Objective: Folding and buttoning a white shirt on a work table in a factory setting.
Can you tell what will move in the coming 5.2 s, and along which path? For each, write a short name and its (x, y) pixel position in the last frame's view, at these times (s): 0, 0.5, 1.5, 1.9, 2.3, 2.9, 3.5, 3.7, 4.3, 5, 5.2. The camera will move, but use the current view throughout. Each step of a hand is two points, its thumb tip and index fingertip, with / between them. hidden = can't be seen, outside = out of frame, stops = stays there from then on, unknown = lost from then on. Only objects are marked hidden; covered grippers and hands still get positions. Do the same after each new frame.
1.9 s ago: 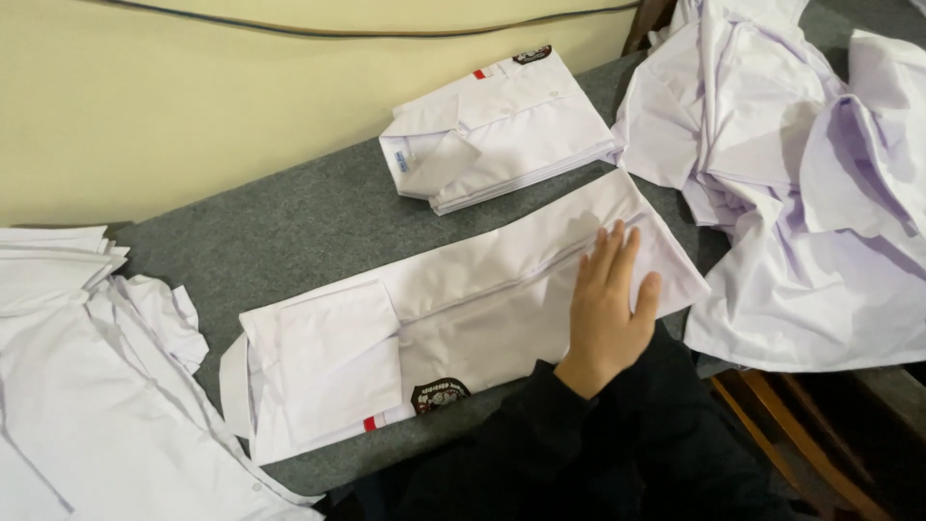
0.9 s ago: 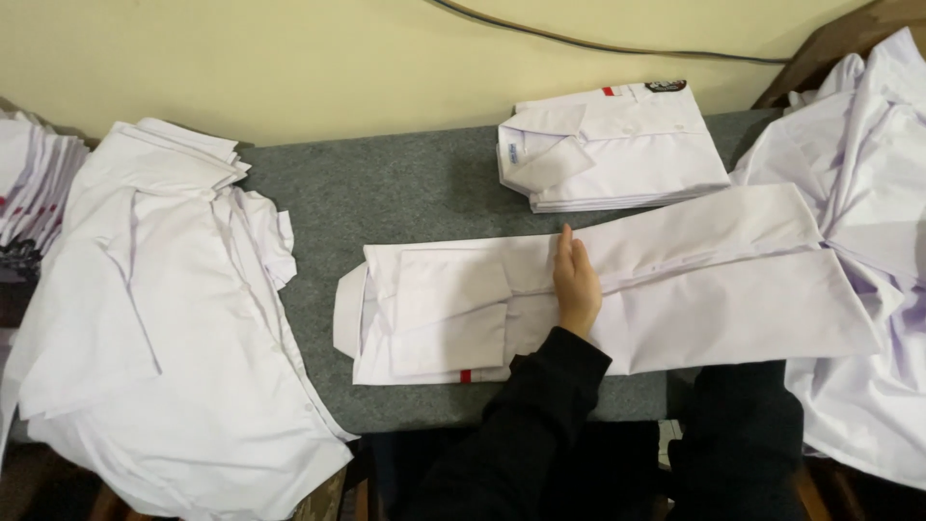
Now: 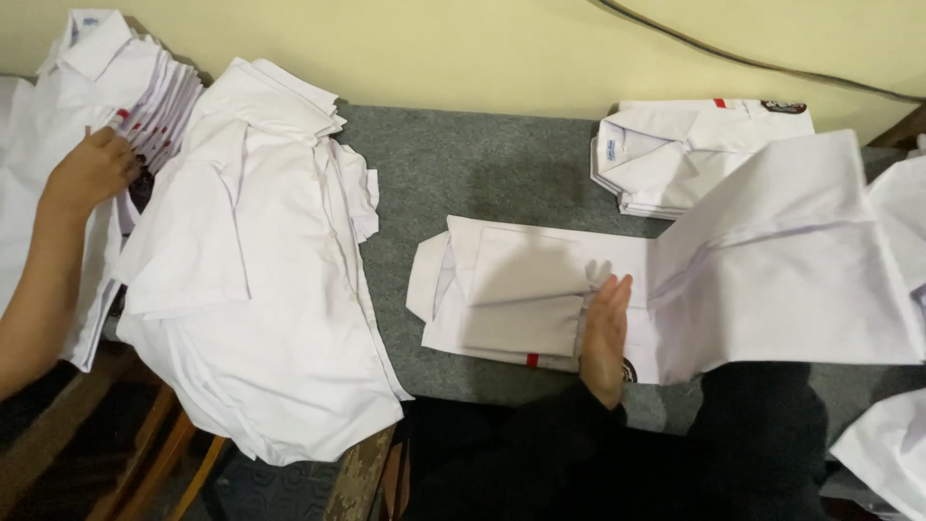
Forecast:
white collared shirt: (651, 297) (536, 291) (532, 297) (533, 295) (546, 292) (530, 294) (529, 293) (529, 294) (535, 295) (583, 296) (590, 302)
left hand: (593, 299)/(609, 274) (486, 262)/(476, 242) (445, 284)/(428, 283) (453, 291)/(439, 298) (468, 238)/(462, 235) (478, 261)/(476, 230) (468, 264)/(474, 229) (467, 265)/(473, 230) (401, 242)/(403, 242) (451, 278)/(445, 278) (459, 287)/(448, 273)
right hand: (591, 207)/(561, 184) (544, 254)/(560, 221) (586, 322)/(611, 284) (574, 325)/(599, 287) (614, 272)/(639, 240) (570, 265)/(589, 238) (588, 257)/(609, 235) (587, 257)/(613, 235) (670, 275)/(674, 278) (694, 295)/(694, 302) (719, 299)/(727, 289)

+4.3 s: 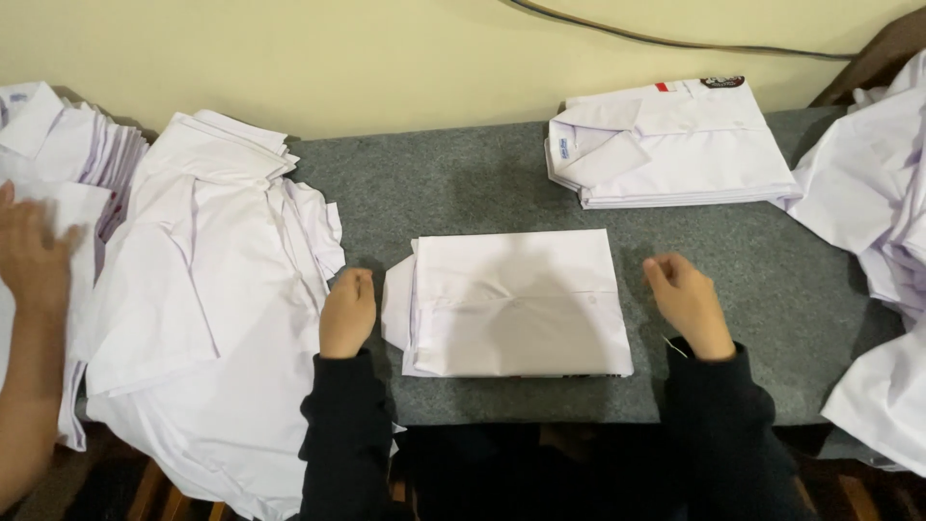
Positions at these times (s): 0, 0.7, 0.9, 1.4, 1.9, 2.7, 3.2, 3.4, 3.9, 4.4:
white collared shirt: (514, 304) (560, 297) (568, 303) stops
left hand: (370, 272)/(374, 271) (427, 300)/(421, 301) (435, 307)/(424, 295) (437, 319)/(429, 319) (440, 316)/(432, 327) (459, 339)/(452, 315) (469, 352)/(458, 322) (466, 355)/(457, 326) (456, 353)/(456, 331) (452, 278)/(457, 276)
right hand: (641, 264)/(647, 266) (668, 280)/(669, 286) (691, 282)/(698, 270) (446, 314)/(438, 290) (435, 314)/(435, 281) (429, 287)/(434, 261) (428, 314)/(437, 268) (424, 313)/(435, 266) (425, 288)/(427, 260) (664, 235)/(647, 206)

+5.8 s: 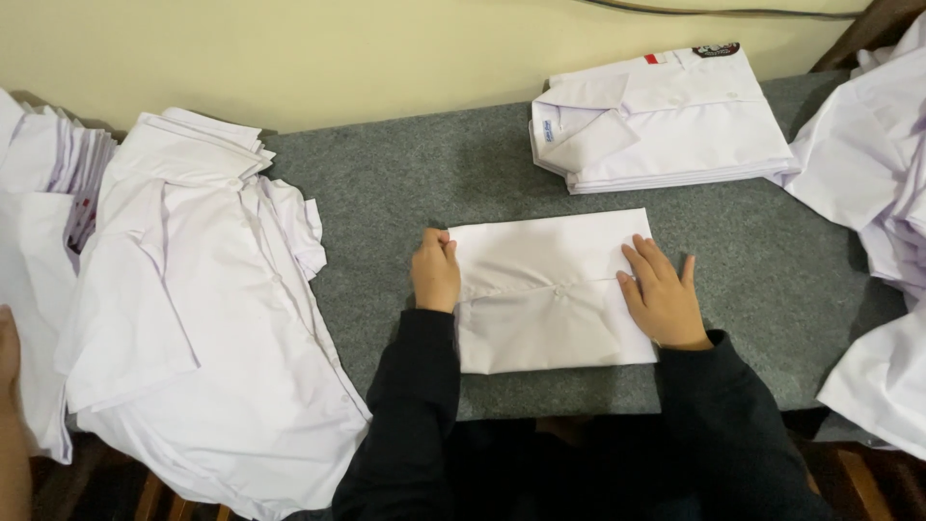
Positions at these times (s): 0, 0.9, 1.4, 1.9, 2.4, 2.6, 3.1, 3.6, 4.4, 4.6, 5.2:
left hand: (450, 243)/(445, 242) (513, 263)/(507, 232) (501, 262)/(495, 231) (495, 266)/(489, 230) (472, 305)/(469, 300) (485, 316)/(478, 308) (507, 308)/(501, 307) (536, 379)/(523, 364) (466, 309)/(466, 308) (479, 304)/(474, 297) (554, 277)/(554, 249)
right hand: (621, 276)/(623, 250) (541, 264)/(544, 231) (602, 242)/(618, 214) (605, 236)/(630, 210) (606, 245)/(611, 222) (606, 250)/(607, 240) (601, 255)/(602, 247) (606, 252)/(603, 244) (601, 257)/(604, 243) stops

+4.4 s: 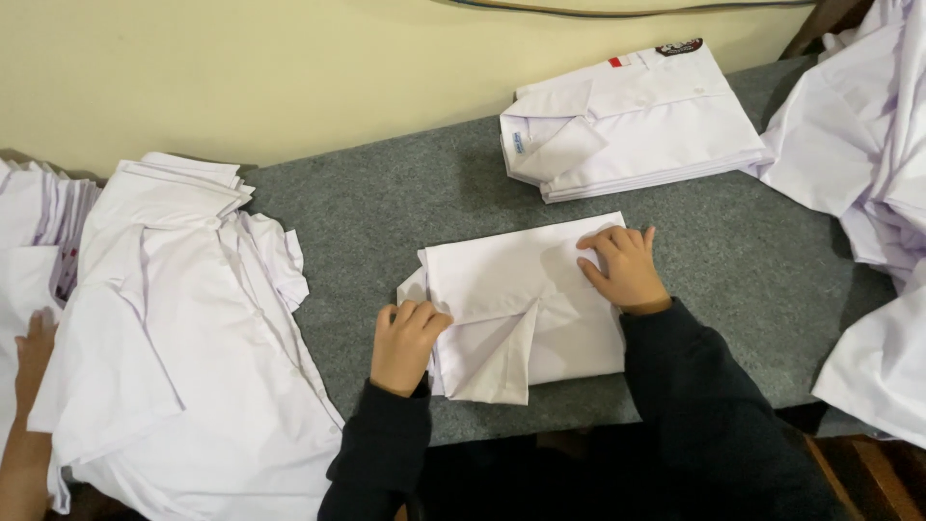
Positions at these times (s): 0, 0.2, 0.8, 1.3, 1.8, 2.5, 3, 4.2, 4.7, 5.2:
left hand: (445, 326)/(446, 325) (457, 321)/(453, 314) (533, 286)/(531, 258) (528, 303)/(519, 254) (504, 313)/(488, 249) (462, 325)/(436, 240) (518, 269)/(517, 236) (473, 275)/(453, 242) (469, 276)/(450, 243) (464, 276)/(446, 242)
right hand: (581, 262)/(583, 247) (581, 263)/(584, 247) (579, 260)/(583, 246) (581, 261)/(584, 245) (582, 260)/(585, 244) (583, 259)/(585, 244) (513, 255)/(507, 227) (561, 252)/(589, 215) (563, 249)/(592, 215) (567, 247)/(597, 213)

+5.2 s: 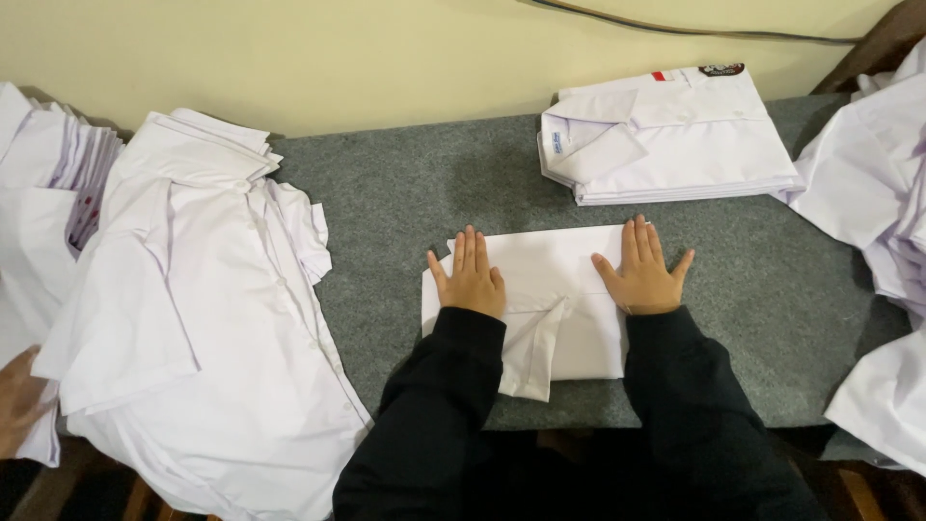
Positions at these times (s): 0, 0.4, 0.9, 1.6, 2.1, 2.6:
white collared shirt: (535, 305) (536, 305) (551, 311) (561, 304) stops
left hand: (493, 271)/(478, 236) (493, 271)/(480, 239) (478, 339)/(470, 303) (479, 340)/(473, 345) (471, 325)/(462, 330) (464, 323)/(456, 322)
right hand: (597, 254)/(628, 224) (600, 252)/(633, 225) (629, 279)/(639, 246) (600, 327)/(599, 307) stops

